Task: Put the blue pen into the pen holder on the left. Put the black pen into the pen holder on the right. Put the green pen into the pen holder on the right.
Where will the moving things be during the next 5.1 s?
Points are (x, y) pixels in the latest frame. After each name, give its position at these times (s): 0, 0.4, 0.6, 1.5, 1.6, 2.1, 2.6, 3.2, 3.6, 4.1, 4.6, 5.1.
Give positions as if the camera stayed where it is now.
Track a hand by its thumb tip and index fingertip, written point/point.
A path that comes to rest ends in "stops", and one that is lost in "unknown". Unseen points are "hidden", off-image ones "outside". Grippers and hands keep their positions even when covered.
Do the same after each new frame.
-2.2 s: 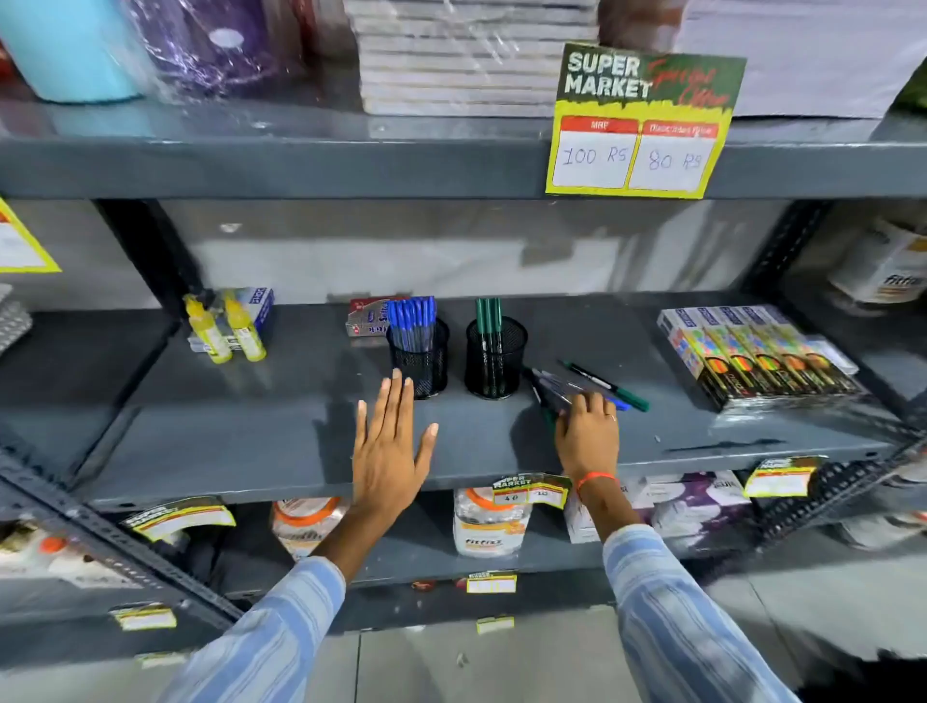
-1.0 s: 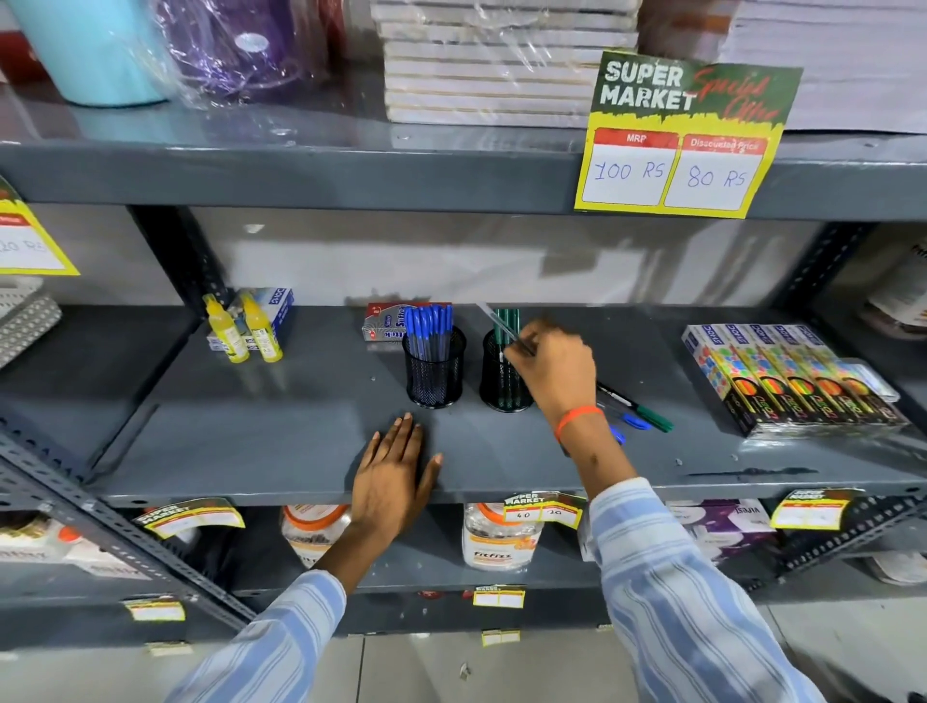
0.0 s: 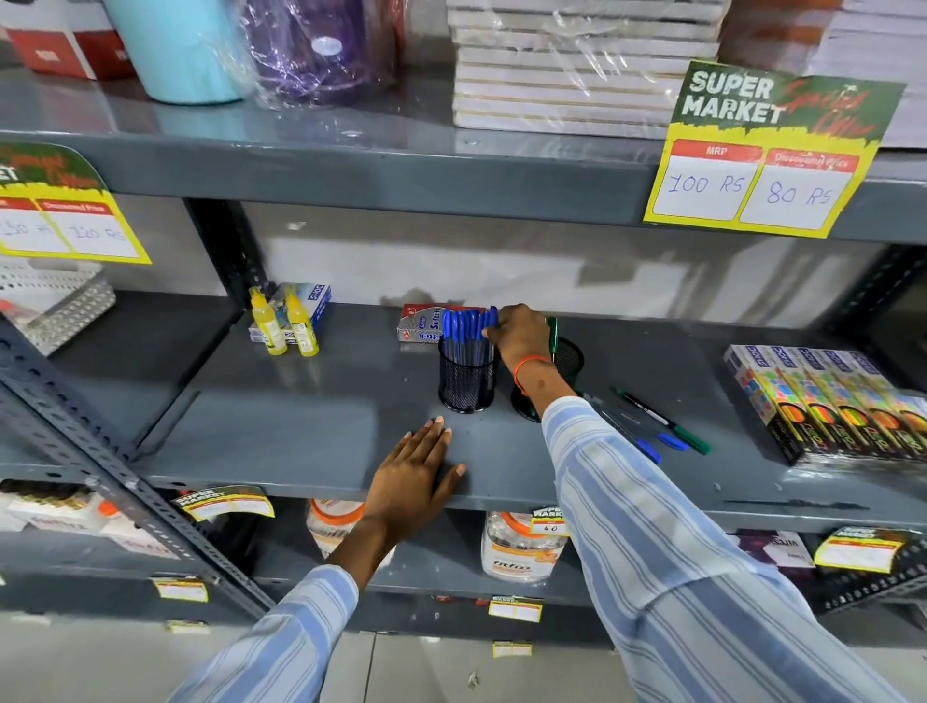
blue ballpoint pen: (627, 436) (627, 436) (627, 436) (642, 349) (603, 318) (492, 316) (487, 328) hidden hidden hidden hidden hidden
blue ballpoint pen: (649, 431) (649, 431) (649, 431) (649, 431) (649, 431) (649, 431) (649, 431) (631, 423) (632, 381) (560, 329) (486, 322) (484, 320)
right hand: (489, 332)/(494, 330) (511, 329)/(510, 330) (589, 362)/(587, 359) (625, 352)/(627, 341) (595, 327)/(603, 309) (493, 313)/(494, 312) (518, 329)/(521, 335) (655, 440)/(653, 423) (636, 389)/(643, 370) (555, 319)/(570, 305) (473, 339)/(479, 343) (472, 342)/(480, 344)

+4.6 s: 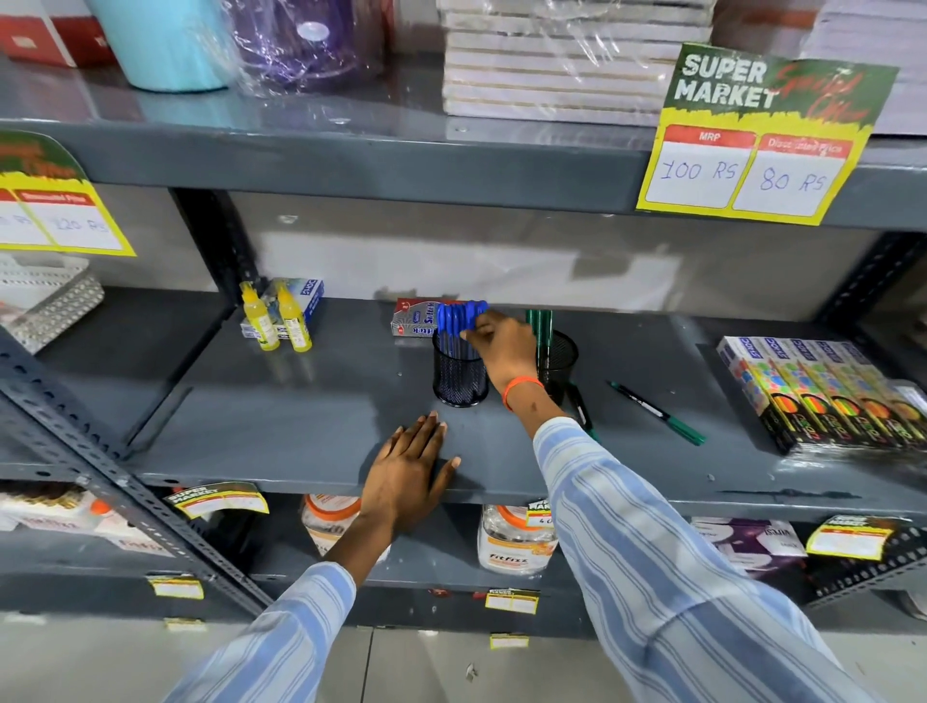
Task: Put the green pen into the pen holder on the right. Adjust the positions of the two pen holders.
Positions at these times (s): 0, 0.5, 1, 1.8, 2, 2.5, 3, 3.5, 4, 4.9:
black pen with green cap: (581, 412) (581, 412) (581, 412) (622, 357) (608, 328) (588, 322) (560, 332) (552, 328) stops
green pen: (656, 413) (656, 413) (656, 413) (656, 413) (656, 413) (656, 413) (656, 413) (656, 413) (650, 413) (595, 326)
right hand: (467, 333)/(473, 336) (466, 336)/(474, 337) (590, 388)/(601, 399) (633, 365)/(639, 377) (622, 324)/(630, 336) (581, 305)/(594, 318) (546, 335)/(570, 329) (606, 346)/(602, 353) (661, 440)/(659, 421) (586, 319)/(608, 292)

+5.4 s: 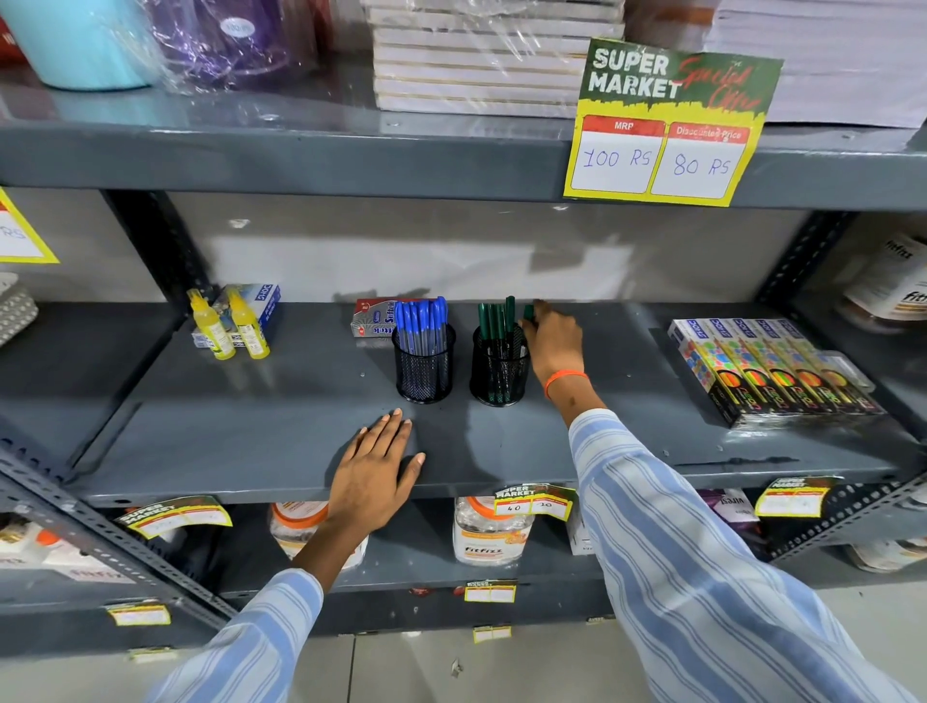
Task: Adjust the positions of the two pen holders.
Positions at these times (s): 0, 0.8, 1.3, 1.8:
left hand: (419, 453)/(403, 420) (421, 444)/(397, 408) (433, 391)/(379, 350) (432, 409)/(404, 371)
right hand: (529, 319)/(537, 314) (518, 346)/(552, 329) (482, 394)/(523, 360) (485, 402)/(522, 373)

